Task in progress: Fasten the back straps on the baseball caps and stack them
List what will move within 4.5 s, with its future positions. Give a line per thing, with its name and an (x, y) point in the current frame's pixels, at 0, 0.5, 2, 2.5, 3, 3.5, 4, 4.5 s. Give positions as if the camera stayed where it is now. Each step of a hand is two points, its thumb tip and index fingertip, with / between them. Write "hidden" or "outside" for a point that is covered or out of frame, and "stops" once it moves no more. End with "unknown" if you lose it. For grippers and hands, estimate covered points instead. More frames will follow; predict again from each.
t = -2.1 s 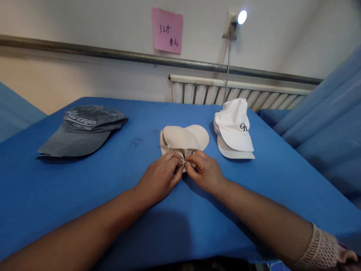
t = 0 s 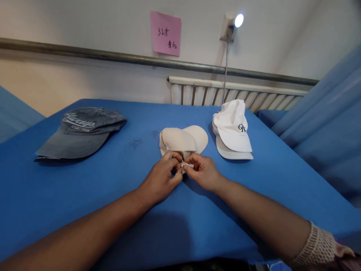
left hand: (182, 170)/(180, 175) (183, 172)/(188, 174) (184, 170)/(184, 169) (179, 167)/(179, 168) stops
right hand: (184, 166)/(185, 167) (185, 162)/(190, 165) (187, 161)/(190, 164) (184, 167)/(185, 168) (184, 165)/(183, 164) (184, 165)/(184, 166) (185, 159)/(189, 164) (183, 166)/(187, 164)

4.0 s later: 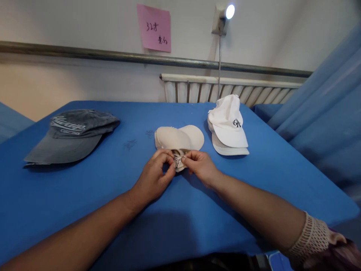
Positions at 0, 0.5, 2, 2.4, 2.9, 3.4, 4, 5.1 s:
left hand: (174, 164)/(174, 168) (175, 164)/(175, 169) (177, 163)/(175, 167) (178, 169)/(180, 157) (179, 160)/(175, 159) (178, 161)/(175, 159) (178, 162)/(177, 160) (176, 168)/(178, 162)
right hand: (180, 158)/(184, 163) (178, 166)/(181, 163) (180, 161)/(181, 164) (182, 163)/(186, 167) (179, 167)/(183, 167) (183, 167)/(186, 169) (181, 164)/(187, 165) (184, 168)/(182, 161)

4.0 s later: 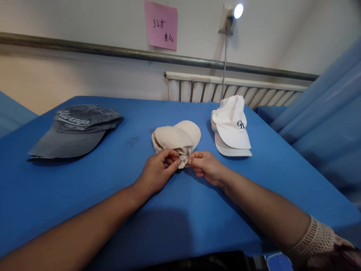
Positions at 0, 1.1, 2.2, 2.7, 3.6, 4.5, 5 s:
left hand: (182, 161)/(180, 158) (180, 167)/(181, 161) (179, 166)/(177, 162) (177, 164)/(176, 164) (175, 165)/(176, 168) (183, 169)/(181, 175) (180, 163)/(178, 171)
right hand: (185, 162)/(190, 164) (187, 167)/(185, 160) (188, 164)/(185, 168) (186, 166)/(181, 170) (184, 168)/(179, 171) (183, 163)/(181, 165) (184, 166)/(179, 164)

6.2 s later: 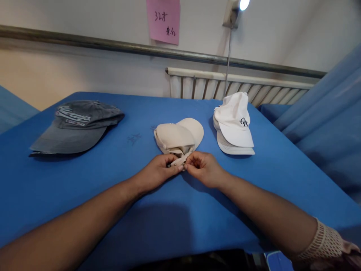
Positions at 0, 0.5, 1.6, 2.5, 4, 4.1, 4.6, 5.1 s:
left hand: (187, 167)/(181, 171) (187, 168)/(180, 171) (185, 160)/(185, 159) (180, 156)/(176, 158) (176, 154)/(172, 157) (177, 155)/(172, 158) (179, 154)/(174, 160) (178, 157)/(174, 156)
right hand: (185, 167)/(188, 169) (185, 165)/(188, 166) (185, 162)/(189, 163) (185, 158)/(192, 162) (184, 158)/(183, 154) (186, 157)/(183, 153) (190, 155)/(188, 155) (189, 161)/(189, 163)

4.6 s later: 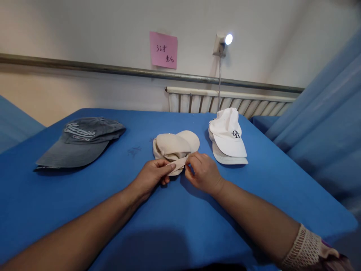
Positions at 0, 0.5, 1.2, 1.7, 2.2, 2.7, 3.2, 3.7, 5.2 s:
left hand: (178, 165)/(173, 172) (177, 168)/(173, 167) (176, 176)/(181, 173) (171, 174)/(173, 169) (170, 170)/(167, 174) (181, 179)/(177, 166) (177, 173)/(177, 169) (178, 174)/(177, 170) (176, 173)/(176, 173)
right hand: (188, 166)/(186, 166) (187, 171)/(187, 174) (182, 178)/(182, 172) (186, 165)/(191, 169) (188, 166)/(192, 169) (196, 162)/(196, 163) (181, 176)/(178, 167) (183, 174)/(182, 171) (184, 175)/(182, 169)

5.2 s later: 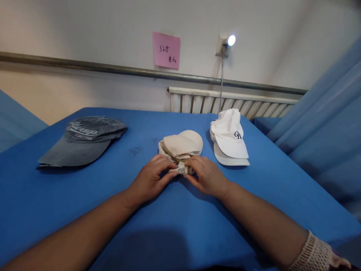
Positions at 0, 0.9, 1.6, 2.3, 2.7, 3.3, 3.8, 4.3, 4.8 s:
beige baseball cap: (180, 150) (180, 149) (180, 153) (182, 154) (182, 154) (181, 164) (177, 151) (182, 170) (180, 169)
left hand: (178, 173)/(177, 173) (175, 170)/(175, 171) (174, 169)/(175, 165) (169, 169)/(168, 168) (173, 171)/(170, 167) (169, 172)/(169, 176) (148, 157)/(143, 161) (160, 157)/(159, 155) (164, 159)/(160, 159)
right hand: (185, 175)/(184, 169) (186, 174)/(186, 168) (190, 176)/(192, 177) (184, 178)/(189, 175) (190, 175)/(190, 179) (197, 159)/(193, 156) (205, 155)/(202, 154) (203, 158)/(200, 156) (198, 166)/(198, 160)

